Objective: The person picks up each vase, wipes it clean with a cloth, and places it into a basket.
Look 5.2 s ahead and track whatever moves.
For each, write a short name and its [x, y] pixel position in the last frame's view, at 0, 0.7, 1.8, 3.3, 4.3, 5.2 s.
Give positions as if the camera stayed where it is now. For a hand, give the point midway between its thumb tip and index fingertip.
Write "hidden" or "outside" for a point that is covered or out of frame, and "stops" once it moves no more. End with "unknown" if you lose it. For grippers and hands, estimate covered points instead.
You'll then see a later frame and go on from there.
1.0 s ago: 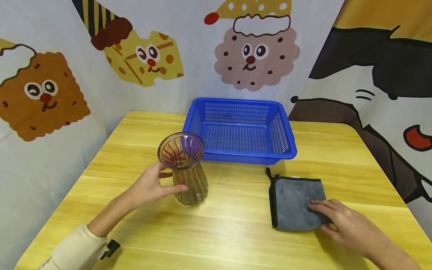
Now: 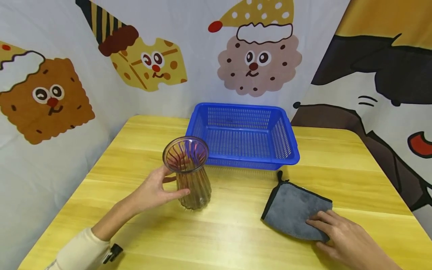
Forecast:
ribbed tinted glass vase: [190, 175] [192, 173] [192, 173] [200, 174] [215, 175] [225, 178]
gray cloth with black trim: [297, 211] [297, 210] [295, 205] [293, 193] [282, 190] [277, 185]
left hand: [189, 176] [190, 176] [191, 175] [199, 178] [215, 180] [225, 181]
right hand: [312, 237] [312, 236] [312, 219] [304, 194] [294, 189] [289, 181]

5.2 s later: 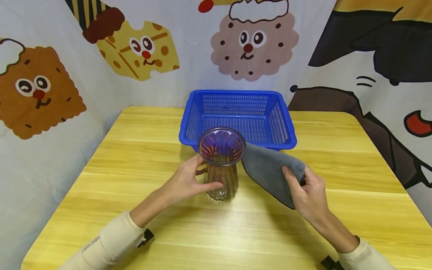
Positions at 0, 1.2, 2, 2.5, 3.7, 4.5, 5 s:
ribbed tinted glass vase: [221, 167] [233, 168] stops
gray cloth with black trim: [273, 172] [263, 179] [259, 183] [258, 184] stops
left hand: [222, 170] [233, 171] stops
right hand: [285, 167] [263, 168] [261, 175] [258, 180] [259, 185] stops

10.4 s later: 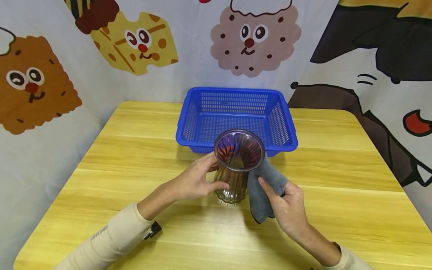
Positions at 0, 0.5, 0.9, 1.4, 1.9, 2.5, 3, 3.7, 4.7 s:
right hand: [261, 176] [259, 172] [257, 176] [260, 181] [260, 182] [260, 184] stops

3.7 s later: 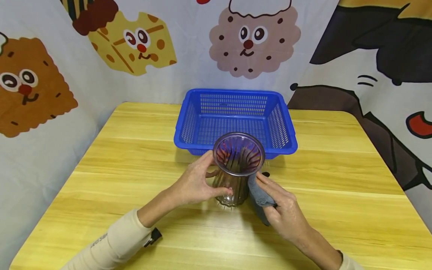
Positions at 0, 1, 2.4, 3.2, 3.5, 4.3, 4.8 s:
gray cloth with black trim: [259, 196] [260, 193] [264, 189] [266, 188] [267, 187] [270, 195] [278, 185]
right hand: [262, 189] [261, 190] [264, 196] [262, 197] [262, 199] [263, 184] [285, 171]

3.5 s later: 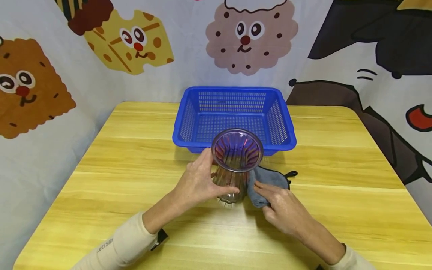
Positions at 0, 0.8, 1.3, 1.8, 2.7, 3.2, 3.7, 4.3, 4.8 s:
gray cloth with black trim: [266, 184] [269, 192] [276, 182] [265, 184] [260, 185] stops
right hand: [261, 196] [262, 181] [283, 168] [263, 167] [262, 174] [262, 178] [263, 179] [262, 183] [262, 184]

